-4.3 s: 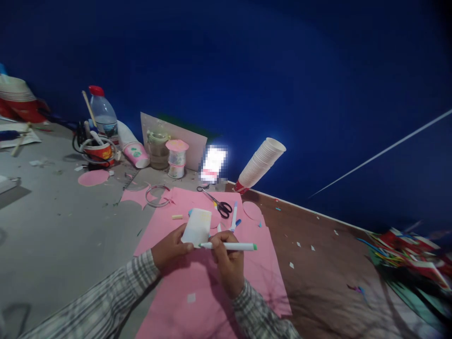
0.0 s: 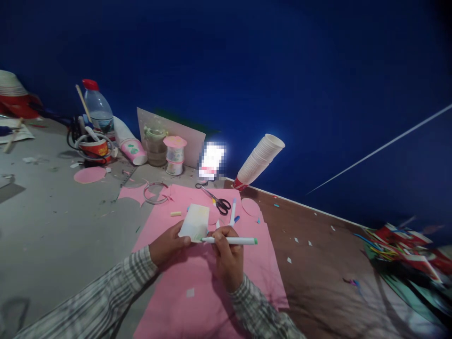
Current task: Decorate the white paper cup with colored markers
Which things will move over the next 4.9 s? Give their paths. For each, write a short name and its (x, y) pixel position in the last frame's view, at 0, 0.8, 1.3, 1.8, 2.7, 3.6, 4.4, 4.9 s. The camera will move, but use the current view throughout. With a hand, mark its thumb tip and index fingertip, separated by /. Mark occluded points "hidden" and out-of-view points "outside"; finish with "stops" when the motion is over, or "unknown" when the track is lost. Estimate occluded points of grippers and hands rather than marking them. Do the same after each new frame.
white marker with green end: (230, 240) (221, 249) (229, 256) (223, 255) (226, 251) (226, 247) (219, 257) (226, 249)
left hand: (191, 240)/(201, 225) (186, 233)/(198, 215) (185, 233)/(198, 218) stops
right hand: (218, 231)/(216, 240) (208, 240)/(211, 226) (218, 245)/(215, 229) (211, 244)/(203, 241) (216, 241)/(207, 237) (218, 237)/(212, 231) (208, 245)/(201, 245) (218, 238)/(211, 233)

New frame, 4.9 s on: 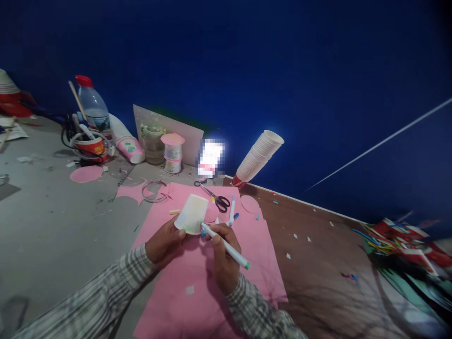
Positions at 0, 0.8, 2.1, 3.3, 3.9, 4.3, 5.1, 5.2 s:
white marker with green end: (225, 246) (225, 244) (224, 245) (217, 255) stops
right hand: (217, 235)/(210, 231) (216, 235)/(209, 230) (216, 236)/(209, 230) (207, 244)/(202, 240) (210, 242)/(204, 234) stops

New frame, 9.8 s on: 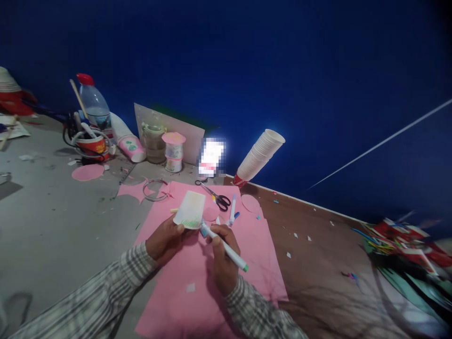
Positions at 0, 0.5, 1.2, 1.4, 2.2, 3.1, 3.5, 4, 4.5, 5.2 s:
white paper cup: (190, 210) (191, 211) (190, 210) (190, 210) (191, 211) (191, 212) (192, 212) (194, 214) (206, 226) (203, 222)
white marker with green end: (225, 247) (222, 248) (223, 248) (224, 247) (222, 248) (228, 243) (224, 249) (238, 235) (231, 227) (240, 230)
left hand: (184, 227)/(191, 214) (184, 227)/(192, 213) (182, 226)/(192, 214) (181, 226)/(191, 213) (179, 223)/(191, 211) (178, 221)/(192, 214) (178, 220)/(192, 215) (178, 222)/(195, 217) (190, 234)/(203, 227) (195, 239)/(205, 222)
right hand: (215, 238)/(209, 234) (213, 238)/(207, 234) (212, 239)/(205, 236) (214, 238)/(207, 235) (213, 239)/(205, 237) (219, 235)/(211, 232) (216, 238)/(207, 237) (233, 224)/(231, 209) (217, 223)/(223, 208) (231, 222)/(235, 206)

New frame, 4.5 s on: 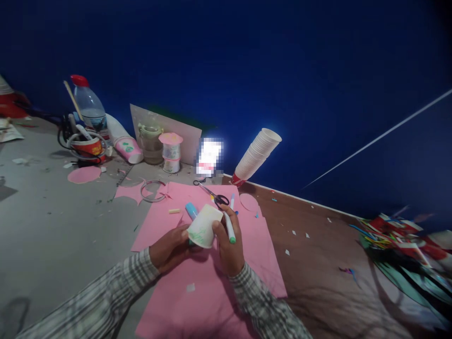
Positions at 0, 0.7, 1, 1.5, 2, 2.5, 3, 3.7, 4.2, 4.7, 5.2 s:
white paper cup: (204, 226) (201, 222) (196, 216) stops
white marker with green end: (229, 226) (238, 229) (230, 246) (224, 246) (228, 243) (224, 244) (225, 243) (229, 240) (226, 243) (227, 243) (229, 242)
left hand: (188, 234)/(202, 227) (194, 239)/(203, 222) (191, 234)/(199, 219) (192, 235)/(194, 216) stops
right hand: (216, 223)/(221, 207) (229, 222)/(233, 206) (228, 236)/(210, 231) (215, 235)/(204, 236) (219, 232)/(206, 235) (214, 233)/(203, 234) (218, 232)/(206, 234) (221, 230)/(209, 230) (216, 233)/(204, 235) (218, 233)/(206, 235) (221, 231)/(209, 232)

